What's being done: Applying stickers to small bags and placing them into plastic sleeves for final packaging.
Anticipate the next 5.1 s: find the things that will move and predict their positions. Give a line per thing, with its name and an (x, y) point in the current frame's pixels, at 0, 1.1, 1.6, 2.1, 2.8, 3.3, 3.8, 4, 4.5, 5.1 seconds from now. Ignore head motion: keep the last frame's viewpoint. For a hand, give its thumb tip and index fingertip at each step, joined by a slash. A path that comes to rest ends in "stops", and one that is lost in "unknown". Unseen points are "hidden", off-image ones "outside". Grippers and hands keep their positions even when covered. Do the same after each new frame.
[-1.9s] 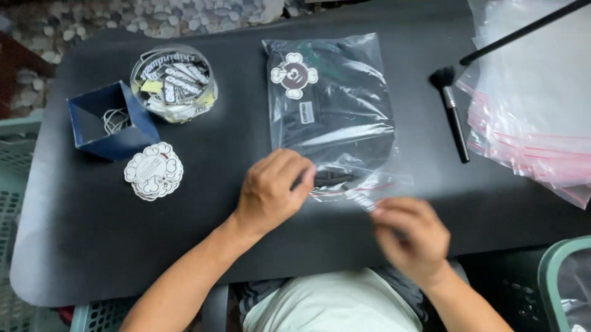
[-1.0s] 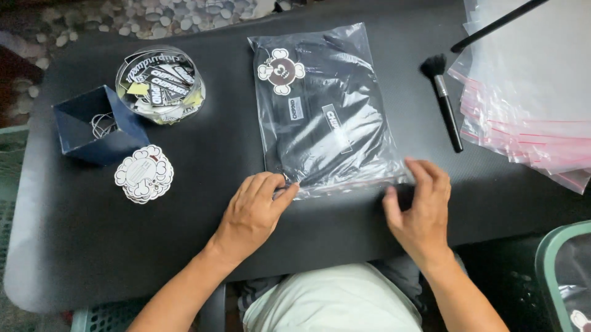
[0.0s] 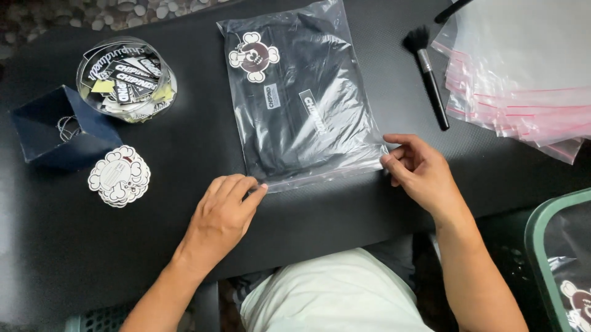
left hand: (255, 197)/(265, 190) (384, 162)/(378, 168) (385, 162)/(374, 172) (376, 162)/(369, 173) (374, 162)/(370, 172) (377, 162)/(373, 164) (372, 164)/(366, 173) (375, 164)/(367, 176) (355, 167)/(349, 174) (348, 178)/(347, 179)
right hand: (384, 159)/(385, 138) (388, 156)/(394, 139) (390, 159)/(390, 133) (388, 158)/(388, 133) (391, 158)/(389, 137) (392, 158)/(389, 138) (390, 158)/(387, 135) (384, 164)/(384, 131) (387, 159)/(388, 136) (379, 168)/(385, 159)

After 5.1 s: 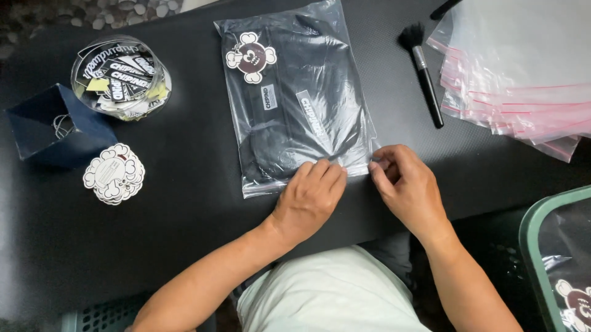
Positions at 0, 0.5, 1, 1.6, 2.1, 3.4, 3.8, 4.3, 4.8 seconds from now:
left hand: (341, 176)/(339, 178) (344, 184)/(340, 178) (319, 180)/(322, 173) (320, 178)/(320, 178) (318, 176)/(319, 176) (323, 175)/(322, 177) (334, 169)/(331, 175) (334, 168)/(334, 173) (333, 172)/(333, 178)
right hand: (372, 167)/(378, 158) (369, 181)/(360, 168) (360, 178)/(358, 163) (359, 175)/(352, 165) (361, 175)/(355, 168) (358, 175)/(355, 167) (359, 175)/(357, 166) (375, 169)/(374, 164) (383, 172)/(378, 167)

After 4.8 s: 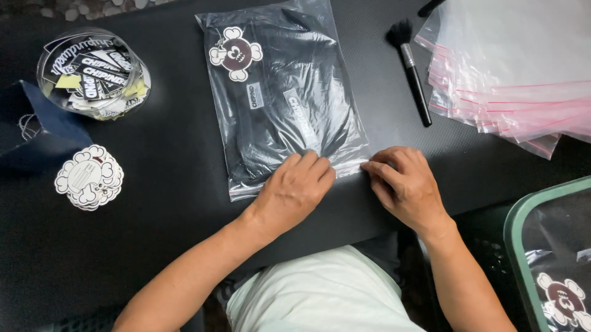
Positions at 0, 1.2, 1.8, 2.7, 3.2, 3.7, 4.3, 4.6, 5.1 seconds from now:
left hand: (323, 173)/(323, 179) (324, 181)/(326, 181) (326, 186)/(329, 183) (326, 206)/(327, 183) (260, 207)/(255, 190) (231, 198)/(219, 183) (232, 194)/(226, 169) (234, 196)/(227, 167) (231, 207)/(235, 190)
right hand: (373, 172)/(368, 167) (364, 183)/(356, 164) (358, 191)/(349, 168) (343, 192)/(333, 169) (349, 193)/(326, 171) (342, 196)/(331, 170) stops

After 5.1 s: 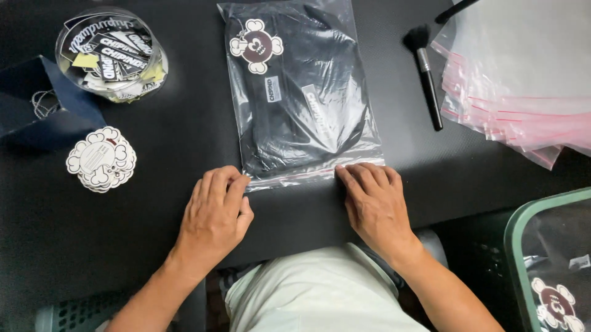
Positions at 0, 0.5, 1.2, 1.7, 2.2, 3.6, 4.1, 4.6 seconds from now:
left hand: (242, 196)/(247, 179) (249, 181)/(255, 179) (242, 174)/(250, 179) (256, 185)/(257, 186) (259, 176)/(256, 184) (265, 185)/(268, 184) (263, 184)/(267, 182) (279, 183)/(275, 186)

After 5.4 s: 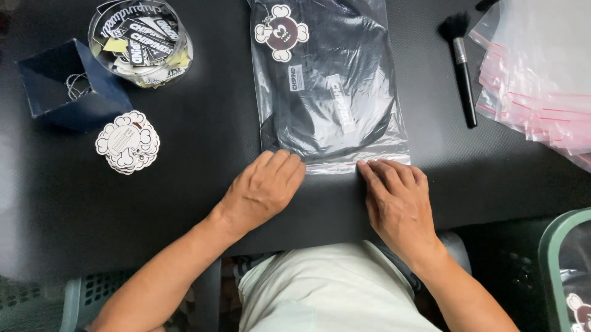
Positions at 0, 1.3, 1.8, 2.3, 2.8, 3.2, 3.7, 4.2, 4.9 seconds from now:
rectangular black-and-white logo sticker: (340, 102) (340, 102) (340, 102) (340, 102) (340, 102) (340, 102) (352, 101) (346, 107) (346, 107)
left hand: (295, 170)/(296, 172) (306, 164)/(303, 174) (314, 166)/(313, 172) (315, 163)/(310, 172) (333, 168)/(328, 174) (331, 163)/(326, 168) (348, 168)/(345, 168) (340, 180)/(335, 175) (314, 176)/(317, 173)
right hand: (367, 188)/(360, 163) (369, 189)/(359, 164) (369, 191)/(359, 165) (369, 190)/(360, 164) (369, 190)/(360, 164) (368, 188)/(363, 164) (376, 173)/(359, 172) (358, 161)/(349, 184) (357, 164)/(349, 184)

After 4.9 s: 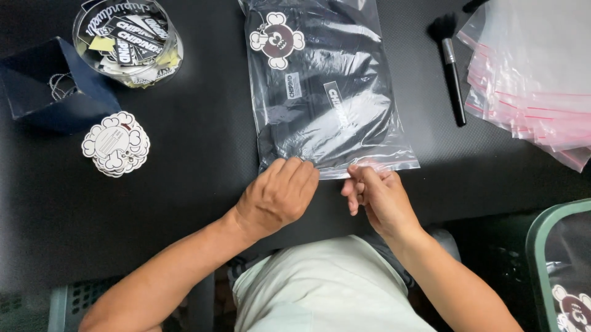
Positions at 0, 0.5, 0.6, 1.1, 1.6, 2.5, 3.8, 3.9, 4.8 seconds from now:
clear zip sleeve containing black pouch: (324, 87) (324, 87) (324, 87) (324, 88) (325, 91) (349, 117) (311, 127) (311, 128) (317, 130)
rectangular black-and-white logo sticker: (338, 109) (339, 110) (339, 110) (339, 112) (338, 114) (370, 121) (310, 80) (311, 80) (317, 83)
black makeup brush: (451, 70) (451, 70) (451, 70) (451, 70) (451, 70) (451, 70) (450, 71) (449, 71) (390, 69)
left hand: (308, 179)/(311, 176) (298, 181)/(300, 179) (298, 181)/(302, 176) (276, 186)/(281, 180) (276, 186)/(277, 184) (335, 223)/(328, 205) (265, 63)/(243, 77) (265, 43)/(246, 58) (262, 41)/(261, 49)
right hand: (350, 165)/(343, 186) (350, 167)/(342, 187) (351, 168)/(343, 188) (356, 166)/(341, 189) (367, 168)/(341, 193) (394, 171)/(407, 174) (448, 92)/(465, 75) (451, 92)/(461, 84) (418, 69)/(410, 66)

